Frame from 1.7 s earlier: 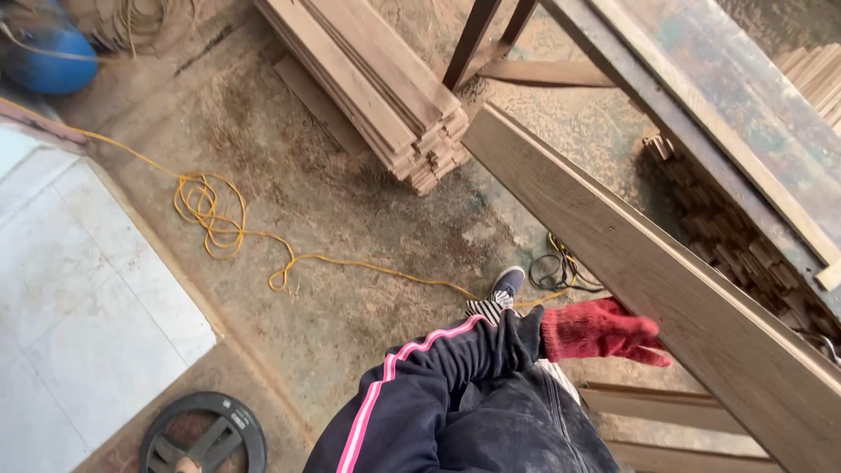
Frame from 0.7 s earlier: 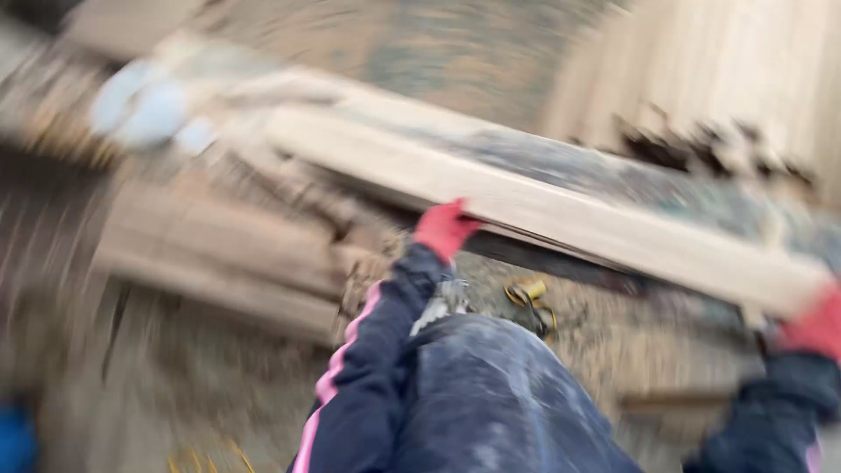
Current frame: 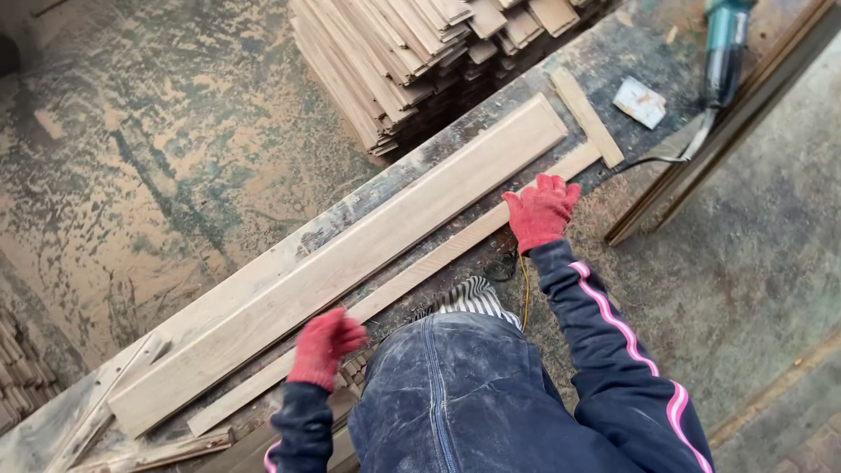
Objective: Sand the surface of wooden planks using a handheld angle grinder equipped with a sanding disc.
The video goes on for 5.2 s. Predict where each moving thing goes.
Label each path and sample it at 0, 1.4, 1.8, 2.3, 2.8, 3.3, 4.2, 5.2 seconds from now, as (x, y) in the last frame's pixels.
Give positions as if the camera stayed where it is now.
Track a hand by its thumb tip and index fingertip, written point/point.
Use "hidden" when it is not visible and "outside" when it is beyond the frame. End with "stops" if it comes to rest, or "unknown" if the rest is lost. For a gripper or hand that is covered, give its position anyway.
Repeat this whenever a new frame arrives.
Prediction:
long wide pale wooden plank: (348, 260) (352, 266) (363, 270) (387, 242) stops
teal angle grinder with sanding disc: (725, 37) (725, 37) (725, 37) hidden hidden hidden (758, 15) (550, 426)
left hand: (337, 310)/(338, 315) (179, 390)/(138, 425) (268, 347)/(210, 363) (379, 269)/(342, 255) (429, 298)/(399, 278) (421, 347)/(395, 333) (538, 326)/(509, 315) (579, 357)/(536, 317)
right hand: (505, 193)/(526, 192) (485, 173)/(489, 143) (620, 221)/(614, 199) (706, 287)/(707, 285) (637, 331)/(639, 329) (672, 278)/(669, 276) (679, 72)/(707, 64) (525, 422)/(543, 372)

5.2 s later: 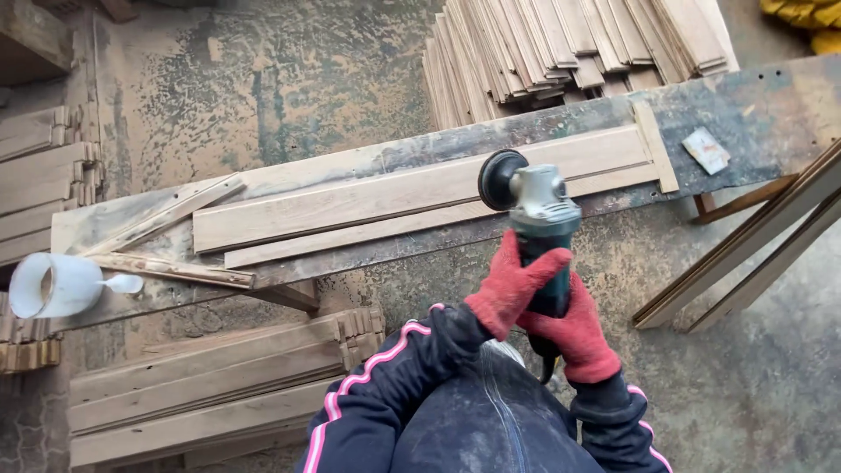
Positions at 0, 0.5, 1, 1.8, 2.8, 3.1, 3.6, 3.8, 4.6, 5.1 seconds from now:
teal angle grinder with sanding disc: (543, 236) (562, 256) (543, 261) (368, 225) (285, 222) (234, 230) (270, 222) (329, 214) (337, 222) (355, 226)
left hand: (581, 247)/(551, 227) (556, 252)/(566, 249) (558, 290)/(569, 252) (418, 248)/(400, 230) (340, 238)/(334, 228) (285, 237)/(279, 234) (321, 236)/(314, 230) (379, 234)/(371, 222) (385, 241)/(376, 232) (402, 251)/(392, 239)
right hand: (507, 315)/(539, 284) (512, 328)/(551, 287) (539, 334)/(567, 295) (388, 289)/(408, 272) (309, 283)/(330, 264) (262, 289)/(283, 266) (289, 288)/(313, 264) (346, 277)/(368, 260) (358, 291)/(380, 269) (375, 288)/(398, 276)

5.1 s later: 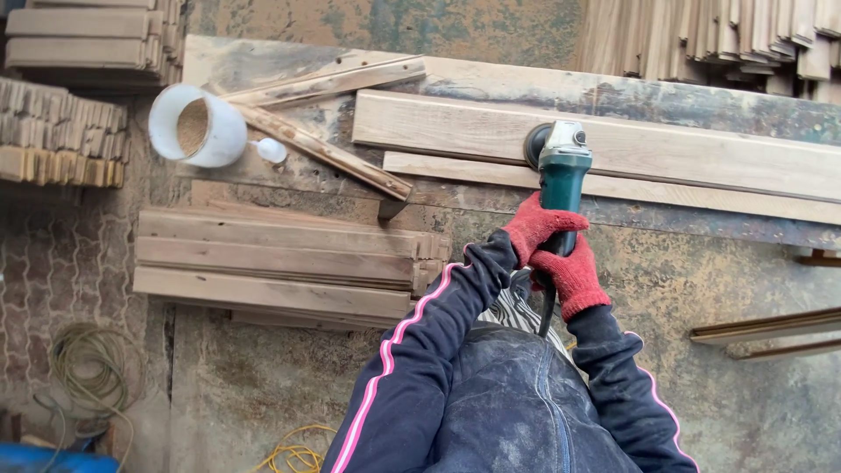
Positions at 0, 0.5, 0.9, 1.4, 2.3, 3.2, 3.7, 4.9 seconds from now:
teal angle grinder with sanding disc: (562, 183) (466, 165) (400, 153) (473, 144) (537, 157) (404, 130) (460, 139) (409, 131)
left hand: (590, 225)/(566, 202) (502, 199)/(478, 184) (441, 176)/(421, 169) (508, 174)/(489, 163) (573, 186)/(549, 171) (440, 147)/(422, 145) (496, 164)/(474, 157) (445, 149)/(427, 145)
right hand: (535, 250)/(558, 245) (457, 241)/(480, 226) (408, 233)/(425, 209) (466, 226)/(486, 204) (517, 235)/(538, 219) (415, 210)/(432, 188) (462, 224)/(481, 207) (418, 211)/(435, 187)

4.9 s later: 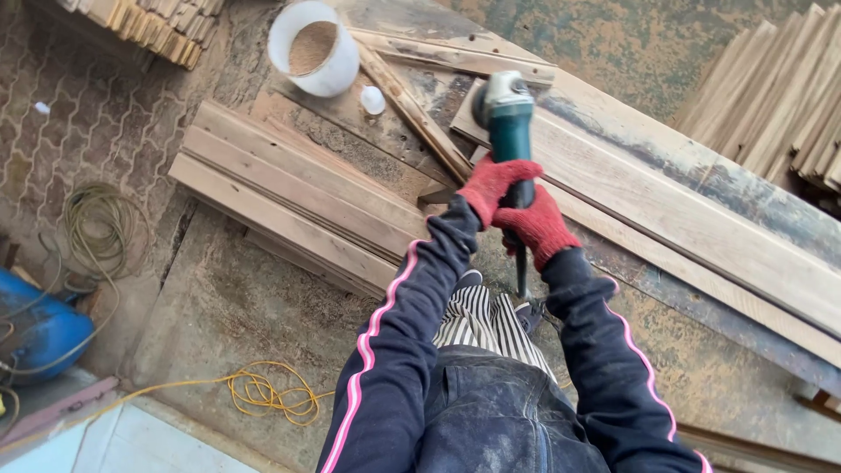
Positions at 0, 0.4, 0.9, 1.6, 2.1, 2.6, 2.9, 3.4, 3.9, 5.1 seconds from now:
teal angle grinder with sanding disc: (510, 137) (555, 175) (704, 273) (698, 276) (676, 264) (553, 182) (491, 150) (561, 179) (594, 184) (678, 242)
left hand: (538, 168)/(518, 156) (572, 206)/(554, 192) (716, 323)/(693, 291) (717, 327)/(695, 298) (692, 309)/(665, 283) (580, 217)/(558, 202) (520, 178)/(500, 171) (589, 215)/(568, 202) (622, 222)/(597, 205) (695, 282)/(670, 259)
right hand: (488, 218)/(511, 200) (523, 257)/(549, 233) (620, 317)/(647, 317) (629, 328)/(648, 324) (605, 316)/(630, 319) (519, 260)/(543, 249) (472, 235)/(495, 216) (525, 256)/(551, 244) (550, 259)/(573, 248) (607, 301)/(630, 302)

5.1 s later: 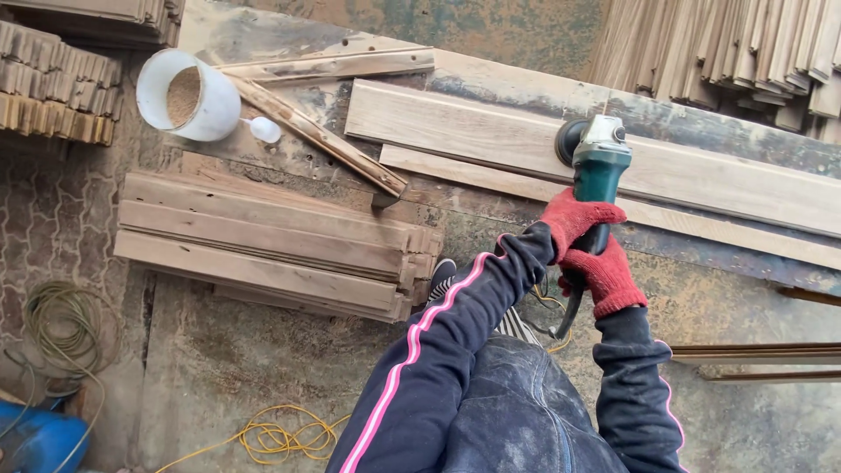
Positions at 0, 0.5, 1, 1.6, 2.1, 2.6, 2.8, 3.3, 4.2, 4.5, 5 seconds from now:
teal angle grinder with sanding disc: (597, 181) (480, 137) (392, 122) (583, 185) (453, 151) (391, 146) (427, 150) (379, 133) (409, 125) (547, 161) (498, 148)
left hand: (620, 215)/(597, 199) (508, 163)/(489, 156) (427, 138)/(409, 137) (606, 219)/(582, 203) (488, 173)/(469, 167) (425, 166)/(410, 163) (468, 171)/(449, 164) (414, 148)/(398, 148) (445, 144)/(429, 140) (570, 195)/(552, 180) (531, 177)/(511, 166)
right hand: (547, 257)/(571, 250) (467, 222)/(488, 203) (400, 210)/(420, 183) (527, 260)/(555, 253) (446, 236)/(466, 215) (401, 229)/(420, 205) (423, 236)/(444, 216) (397, 218)/(415, 195) (413, 216)/(434, 189) (502, 243)/(528, 228) (477, 232)/(497, 216)

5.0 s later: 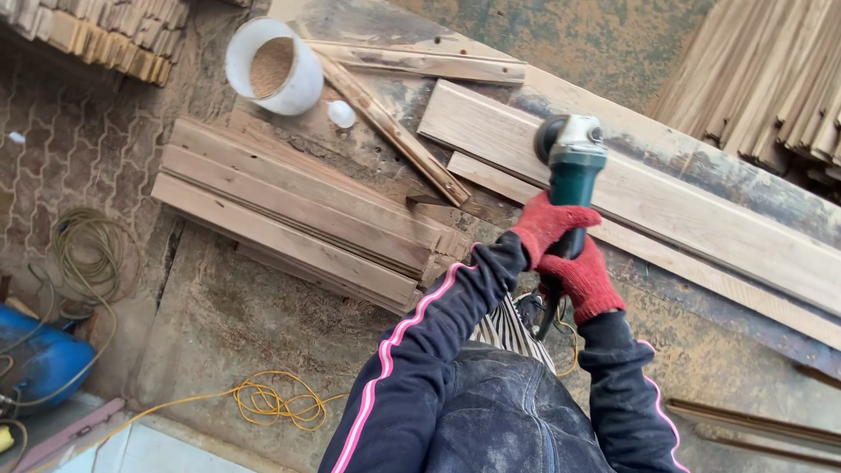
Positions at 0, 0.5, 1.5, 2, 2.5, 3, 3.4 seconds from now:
teal angle grinder with sanding disc: (573, 181) (459, 125) (596, 208) (451, 145) (607, 229) (582, 216) (493, 184)
left hand: (602, 218)/(579, 201) (490, 150)/(470, 145) (618, 251)/(596, 229) (483, 172)/(464, 165) (629, 272)/(609, 250) (606, 257)/(585, 236) (521, 213)/(501, 201)
right hand: (532, 261)/(554, 248) (453, 218)/(474, 196) (539, 285)/(565, 269) (444, 240)/(461, 213) (544, 299)/(570, 282) (530, 293)/(553, 275) (465, 272)/(488, 241)

